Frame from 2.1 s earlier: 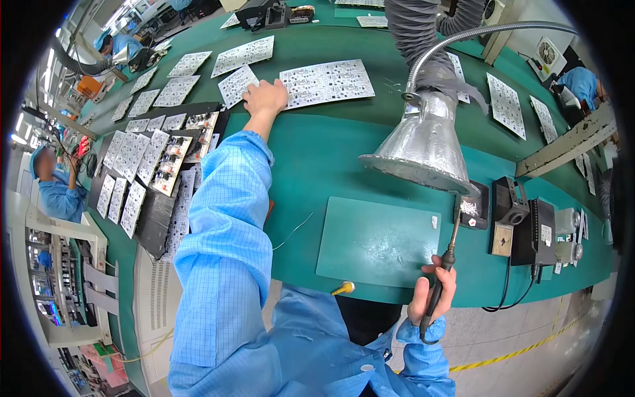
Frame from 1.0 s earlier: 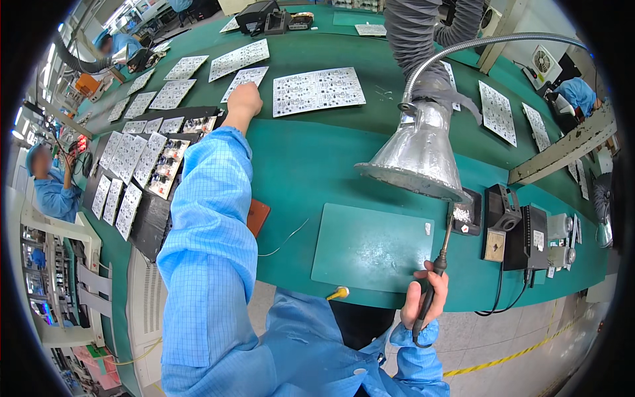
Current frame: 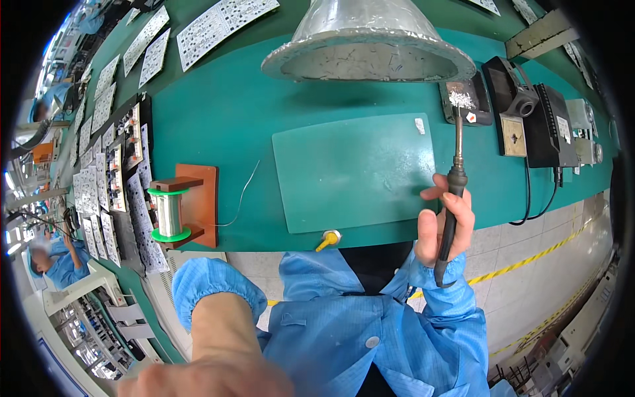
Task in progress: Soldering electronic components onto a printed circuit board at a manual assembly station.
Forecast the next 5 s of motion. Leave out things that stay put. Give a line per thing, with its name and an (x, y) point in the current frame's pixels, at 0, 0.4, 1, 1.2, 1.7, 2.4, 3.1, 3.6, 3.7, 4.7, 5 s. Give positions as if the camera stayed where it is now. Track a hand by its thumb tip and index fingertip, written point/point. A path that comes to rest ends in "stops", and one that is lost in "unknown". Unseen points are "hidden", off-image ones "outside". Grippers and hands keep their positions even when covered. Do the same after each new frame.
soldering iron with black handle: (456, 182) (456, 183) (453, 180) (449, 185) (448, 190) (451, 182) (492, 200) (470, 169) (471, 166) (362, 249) (358, 247)
thin solder wire: (241, 198) (241, 198) (241, 198) (241, 198) (241, 198) (241, 198) (241, 198) (241, 198) (239, 201) (221, 224) (223, 223)
large white circuit board panel: outside outside outside outside outside outside (337, 273) (374, 172) (374, 170) (352, 174) (352, 174)
left hand: outside outside (41, 106)/(45, 102) outside outside (137, 6)/(150, 6) (211, 270)/(217, 262) (270, 169)/(262, 153) (265, 171)/(256, 159) (300, 227)/(294, 225) (302, 223)/(297, 221)
right hand: (421, 214)/(446, 193) (421, 214)/(446, 193) (421, 211)/(445, 189) (418, 216)/(441, 196) (417, 221)/(439, 199) (419, 209)/(441, 191) (484, 266)/(493, 206) (447, 192)/(465, 173) (446, 192)/(464, 174) (369, 274)/(360, 260) (365, 272)/(356, 258)

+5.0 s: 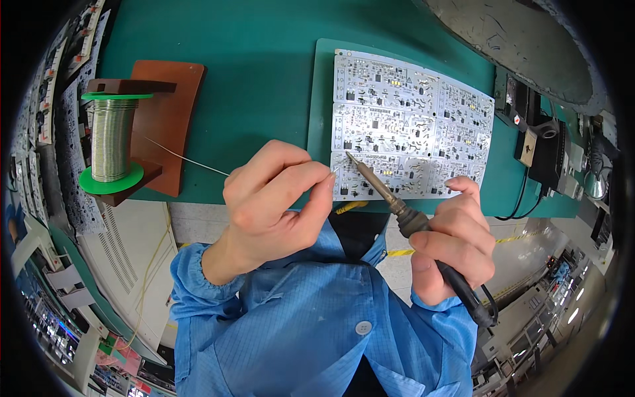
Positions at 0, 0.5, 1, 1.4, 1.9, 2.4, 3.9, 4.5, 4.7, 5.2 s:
soldering iron with black handle: (413, 223) (439, 201) (419, 182) (415, 180) (440, 171) (427, 125) (489, 158) (470, 225) (458, 228) (453, 222)
thin solder wire: (208, 167) (200, 153) (196, 141) (196, 142) (189, 134) (195, 113) (184, 155) (269, 155) stops
large white circuit board panel: (413, 129) (413, 129) (413, 129) (413, 129) (413, 129) (413, 129) (394, 134) (397, 128) stops
left hand: (321, 176)/(324, 173) (318, 155)/(321, 152) (312, 142)/(317, 137) (315, 139)/(318, 134) (310, 127)/(315, 117) (331, 85)/(334, 81) (286, 137)/(278, 132) (367, 178)/(380, 175) (371, 176)/(387, 175) (370, 177)/(386, 176)
right hand: (414, 255)/(414, 238) (438, 238)/(444, 218) (421, 216)/(428, 196) (422, 212)/(429, 188) (443, 208)/(451, 183) (425, 150)/(434, 130) (452, 180)/(487, 159) (467, 251)/(468, 236) (455, 256)/(454, 242) (449, 248)/(449, 235)

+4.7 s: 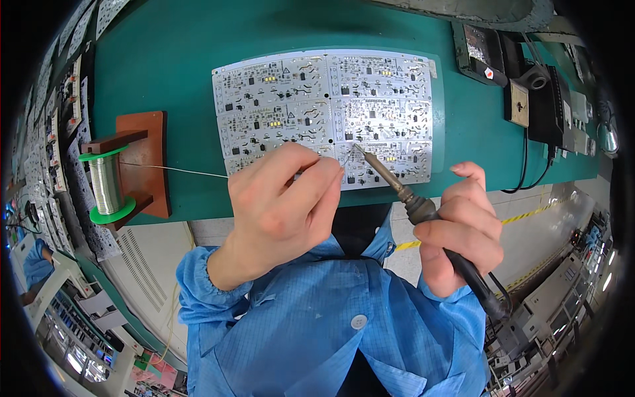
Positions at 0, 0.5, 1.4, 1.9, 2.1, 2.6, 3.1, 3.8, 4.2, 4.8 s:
soldering iron with black handle: (422, 211) (414, 206) (441, 163) (497, 97) (501, 101) (471, 120) (521, 159) (498, 164) (499, 166) (508, 155)
thin solder wire: (203, 173) (205, 173) (192, 152) (137, 172) (180, 96) (153, 189) (166, 164) (205, 106) (206, 104) (204, 99)
large white circuit board panel: (329, 119) (329, 119) (329, 119) (329, 119) (329, 119) (327, 119) (368, 189) (379, 204) (375, 202) (350, 177)
left hand: (322, 172)/(332, 168) (321, 173)/(331, 170) (315, 133)/(321, 128) (213, 115)/(222, 93) (176, 125)/(182, 102) (227, 143)/(207, 122) (185, 204)/(154, 194) (246, 186)/(198, 138) (253, 183)/(202, 140) (207, 149)/(181, 101)
right hand: (422, 244)/(419, 228) (414, 236)/(412, 221) (435, 198)/(438, 177) (487, 113)/(498, 93) (490, 115)/(499, 96) (426, 145)/(464, 120) (472, 239)/(514, 166) (446, 204)/(470, 176) (449, 205)/(471, 181) (450, 197)/(476, 171)

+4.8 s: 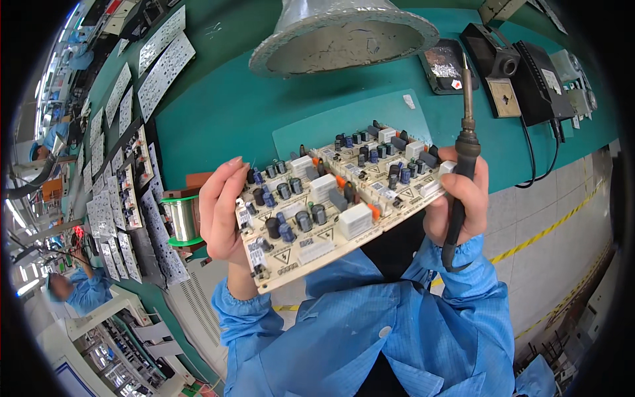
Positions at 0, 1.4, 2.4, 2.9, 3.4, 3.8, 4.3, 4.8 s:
soldering iron with black handle: (467, 149) (488, 142) (450, 131) (451, 139) (474, 155) (467, 150) (462, 151) (462, 151)
thin solder wire: (253, 162) (224, 233) hidden hidden (256, 202) stops
large white circuit board panel: (339, 197) (408, 191) (333, 201) (319, 208) (137, 133) (254, 14) (262, 17) (262, 17)
left hand: (257, 192)/(239, 164) (334, 203)/(305, 176) (295, 203)/(245, 178) (263, 188)/(233, 158) (99, 169)/(104, 164) (200, 23)/(190, 38) (190, 54)/(181, 61) (198, 49)/(170, 63)
right hand: (426, 198)/(444, 172) (445, 174)/(479, 158) (427, 193)/(440, 149) (403, 189)/(431, 165) (437, 195)/(463, 170) (441, 184)/(457, 160) (441, 188)/(454, 161) (437, 187)/(455, 165)

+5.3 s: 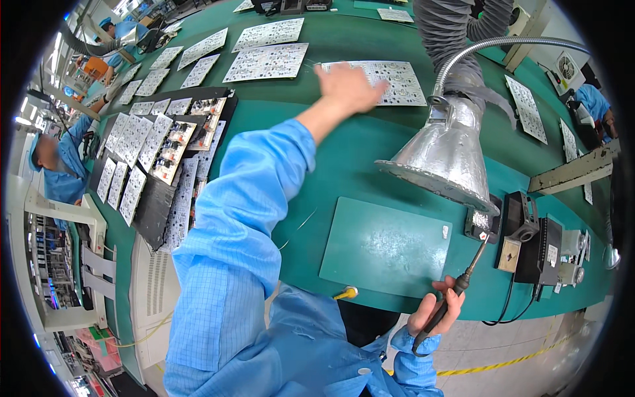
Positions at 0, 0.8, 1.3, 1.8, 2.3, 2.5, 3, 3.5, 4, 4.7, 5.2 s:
soldering iron with black handle: (460, 284) (467, 281) (466, 277) (469, 276) (467, 275) (465, 283) (460, 317) (431, 310) (435, 307) (395, 283) (400, 286)
large white circuit board panel: (375, 82) (336, 74) stops
small circuit board with capacitors: (172, 151) (172, 151) (172, 151) (176, 147) (150, 143) (189, 142) (407, 270) (381, 285) (377, 293) (368, 283) (369, 286)
left hand: (379, 86)/(348, 70) (268, 67)/(263, 48) (192, 175)/(179, 163) (181, 161)/(171, 154) (128, 136)/(126, 138) (145, 145)/(157, 135) (367, 259)/(385, 249) (336, 257)/(374, 221) (318, 245)/(387, 229) stops
right hand: (432, 299)/(452, 288) (441, 295)/(461, 284) (443, 290)/(460, 279) (442, 289)/(461, 278) (443, 289)/(460, 277) (448, 307)/(462, 286) (380, 341)/(449, 310) (409, 332)/(446, 292) (369, 329)/(420, 324) (384, 307)/(390, 307) (384, 310)/(398, 314)

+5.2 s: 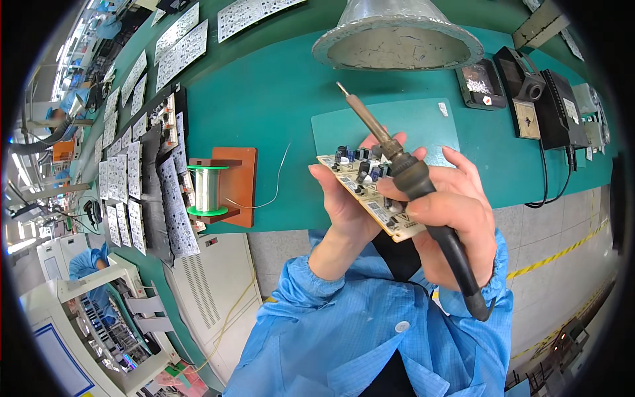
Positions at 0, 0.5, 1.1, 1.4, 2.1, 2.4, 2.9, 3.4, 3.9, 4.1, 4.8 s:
soldering iron with black handle: (411, 176) (421, 186) (480, 178) (473, 175) (484, 181) (492, 181) (489, 190) (491, 182) (492, 175) (493, 174) (503, 180)
small circuit board with capacitors: (372, 189) (369, 189) (382, 192) (367, 189) (361, 203) (361, 195) (385, 192) (387, 191) (389, 195) stops
left hand: (302, 170)/(384, 126) (292, 171)/(384, 127) (287, 168)/(382, 126) (286, 161)/(388, 130) (293, 152)/(415, 140) (293, 160)/(407, 140) (293, 166)/(396, 134) (290, 173)/(381, 134) (286, 199)/(358, 138) (293, 208)/(354, 139) (292, 190)/(371, 136)
right hand: (407, 215)/(420, 210) (401, 220)/(416, 217) (423, 219)/(473, 206) (413, 228)/(471, 200) (393, 250)/(476, 213) (411, 234)/(487, 210) (421, 226)/(487, 217) (428, 213)/(485, 207) (439, 211)/(487, 197) (447, 210)/(491, 196) (442, 210)/(493, 199)

